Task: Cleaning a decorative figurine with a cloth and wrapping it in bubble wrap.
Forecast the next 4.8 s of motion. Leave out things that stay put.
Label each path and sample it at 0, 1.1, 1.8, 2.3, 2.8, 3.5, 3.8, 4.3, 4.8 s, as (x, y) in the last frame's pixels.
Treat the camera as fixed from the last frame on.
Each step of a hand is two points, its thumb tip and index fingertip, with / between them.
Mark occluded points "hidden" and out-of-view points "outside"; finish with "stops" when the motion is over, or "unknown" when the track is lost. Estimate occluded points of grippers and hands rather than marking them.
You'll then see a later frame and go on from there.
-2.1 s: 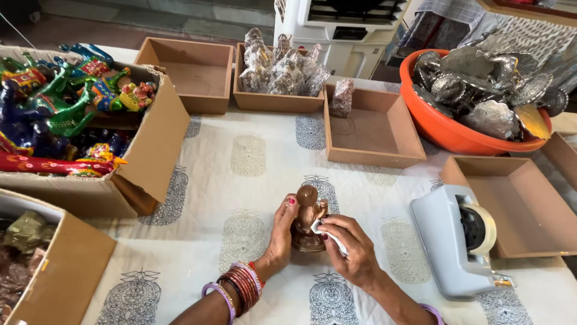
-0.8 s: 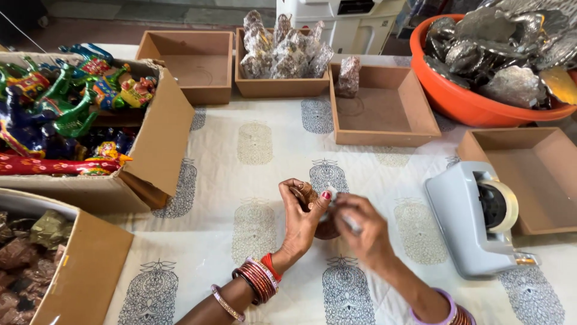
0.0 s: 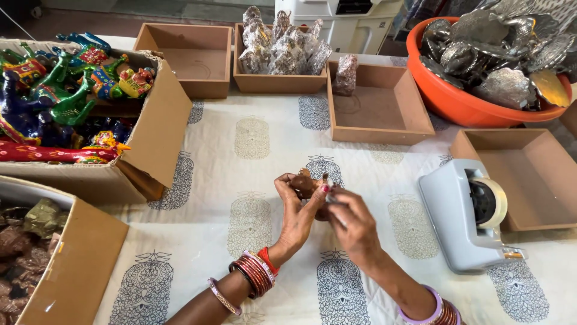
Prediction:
copper-coloured deity figurine: (314, 196) (315, 204) (312, 215) (312, 217) (308, 214) (314, 213) (320, 219) (323, 223) (314, 219)
small white cloth: (328, 190) (332, 198) (320, 210) (320, 208) (326, 197) (325, 214) (327, 221) (330, 224) (323, 204)
left hand: (323, 188)/(300, 182) (324, 195)/(304, 180) (306, 184)/(311, 178) (308, 187)/(319, 181) (314, 183)/(326, 180) (314, 186)/(320, 181) (320, 194)/(325, 182) (324, 198)/(331, 185) (311, 186)/(329, 187)
right hand: (326, 213)/(328, 206) (331, 221)/(325, 217) (328, 214)/(327, 207) (326, 214)/(328, 205) (327, 218)/(322, 213) (338, 227)/(329, 210) (338, 234)/(329, 217) (341, 236)/(333, 222) (341, 222)/(322, 211)

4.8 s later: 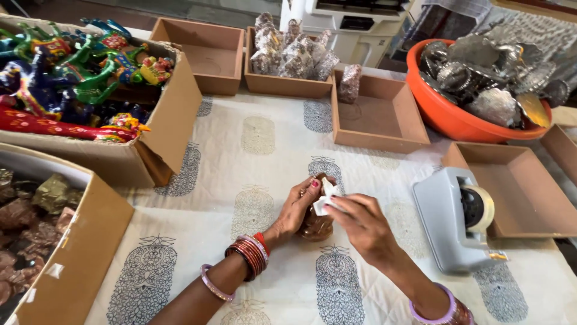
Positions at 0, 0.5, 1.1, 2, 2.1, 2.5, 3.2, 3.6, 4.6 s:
copper-coloured deity figurine: (316, 213) (316, 209) (318, 207) (319, 212) (318, 207) (325, 218) (315, 215) (313, 214) (309, 204)
small white cloth: (327, 198) (324, 188) (323, 198) (318, 195) (323, 205) (325, 195) (328, 204) (325, 205) (356, 226)
left hand: (316, 181)/(332, 184) (315, 172)/(327, 187) (311, 172)/(324, 162) (300, 173)/(328, 172) (297, 170)/(324, 171) (323, 187)/(339, 187) (304, 175)/(323, 187) (305, 174)/(324, 192) (291, 181)/(294, 168)
right hand: (343, 216)/(327, 204) (329, 202)/(323, 196) (330, 220)/(321, 215) (323, 206)/(323, 200) (330, 219)/(329, 211) (330, 208)/(328, 199) (340, 206)/(329, 205) (338, 204)/(331, 204) (363, 231)/(357, 224)

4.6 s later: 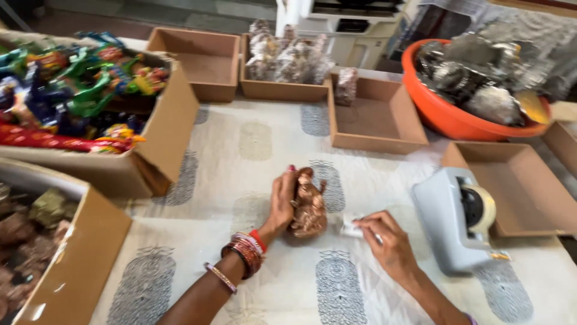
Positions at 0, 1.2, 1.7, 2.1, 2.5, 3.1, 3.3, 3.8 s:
copper-coloured deity figurine: (307, 206) (319, 200) stops
small white cloth: (353, 227) (434, 230) stops
right hand: (360, 232)/(355, 225) outside outside outside outside outside outside outside

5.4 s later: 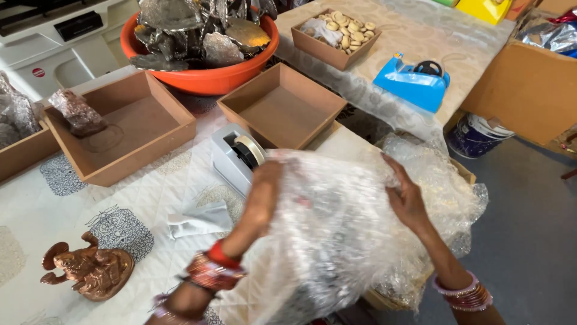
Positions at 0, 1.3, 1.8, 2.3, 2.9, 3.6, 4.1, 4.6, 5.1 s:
sheet of bubble wrap: (329, 226) hidden hidden outside outside outside outside outside outside
right hand: (395, 187)/(391, 158) (344, 220)/(350, 194) (367, 225)/(366, 207) (292, 223)/(282, 206) (107, 300)/(64, 245) (108, 260)/(107, 212) outside/(91, 254) outside/(79, 294) (159, 280)/(136, 260)

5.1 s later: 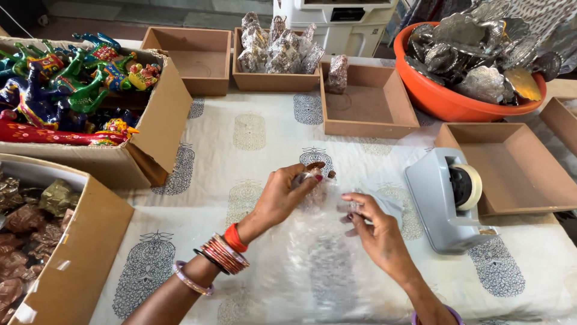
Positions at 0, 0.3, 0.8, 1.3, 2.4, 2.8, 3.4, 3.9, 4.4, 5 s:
copper-coloured deity figurine: (315, 188) (315, 188) (315, 188) (315, 188) (320, 188) (318, 188) (318, 187) (318, 180) (312, 181) (311, 177)
sheet of bubble wrap: (320, 244) (335, 247) (316, 231) (318, 201) (322, 218) (322, 224) (322, 214) (334, 190) (335, 181) (330, 173)
left hand: (314, 179)/(308, 181) (300, 198)/(302, 193) (284, 154)/(277, 146) (276, 147)/(294, 137) (288, 173)/(299, 157) (295, 169)/(292, 161) (316, 188)/(311, 187) (317, 170)/(319, 170) (311, 158)/(324, 172) (302, 153)/(319, 166)
right hand: (349, 219)/(345, 194) (358, 199)/(351, 187) (332, 188)/(345, 158) (346, 161)/(344, 136) (338, 181)/(333, 169) (338, 184)/(333, 172) (349, 172)/(347, 157) (373, 182)/(372, 179) (352, 186)/(340, 175) (340, 200)/(330, 190)

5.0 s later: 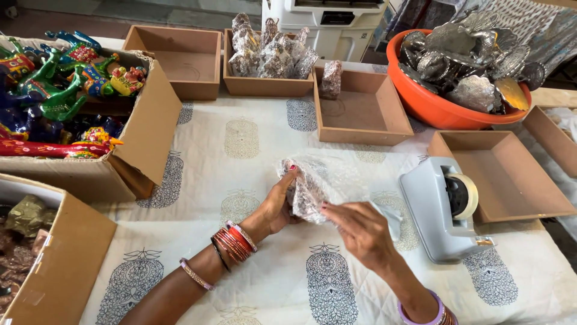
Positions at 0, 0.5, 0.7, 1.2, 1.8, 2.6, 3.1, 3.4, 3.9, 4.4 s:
copper-coloured deity figurine: (305, 194) (309, 193) (306, 191) (298, 190) (303, 203) (328, 235) (331, 241) (326, 228) (316, 206) (311, 209)
sheet of bubble wrap: (325, 190) (327, 196) (325, 198) (317, 198) (316, 214) (331, 242) (345, 247) (340, 235) (317, 208) (312, 212)
left hand: (294, 169)/(312, 181) (303, 174)/(321, 182) (303, 184)/(312, 181) (295, 186)/(307, 185) (301, 196)/(310, 197) (319, 230)/(318, 226) (328, 232)/(332, 221) (321, 211)/(327, 206) (307, 206)/(315, 192) (279, 224)/(286, 177)
right hand: (335, 219)/(325, 210) (308, 259)/(303, 226) (344, 230)/(331, 228) (368, 200)/(362, 190) (329, 228)/(334, 200) (334, 191)/(333, 187) (332, 176)/(332, 171) (341, 172)/(344, 155) (346, 212)/(351, 178) (347, 211)/(357, 186)

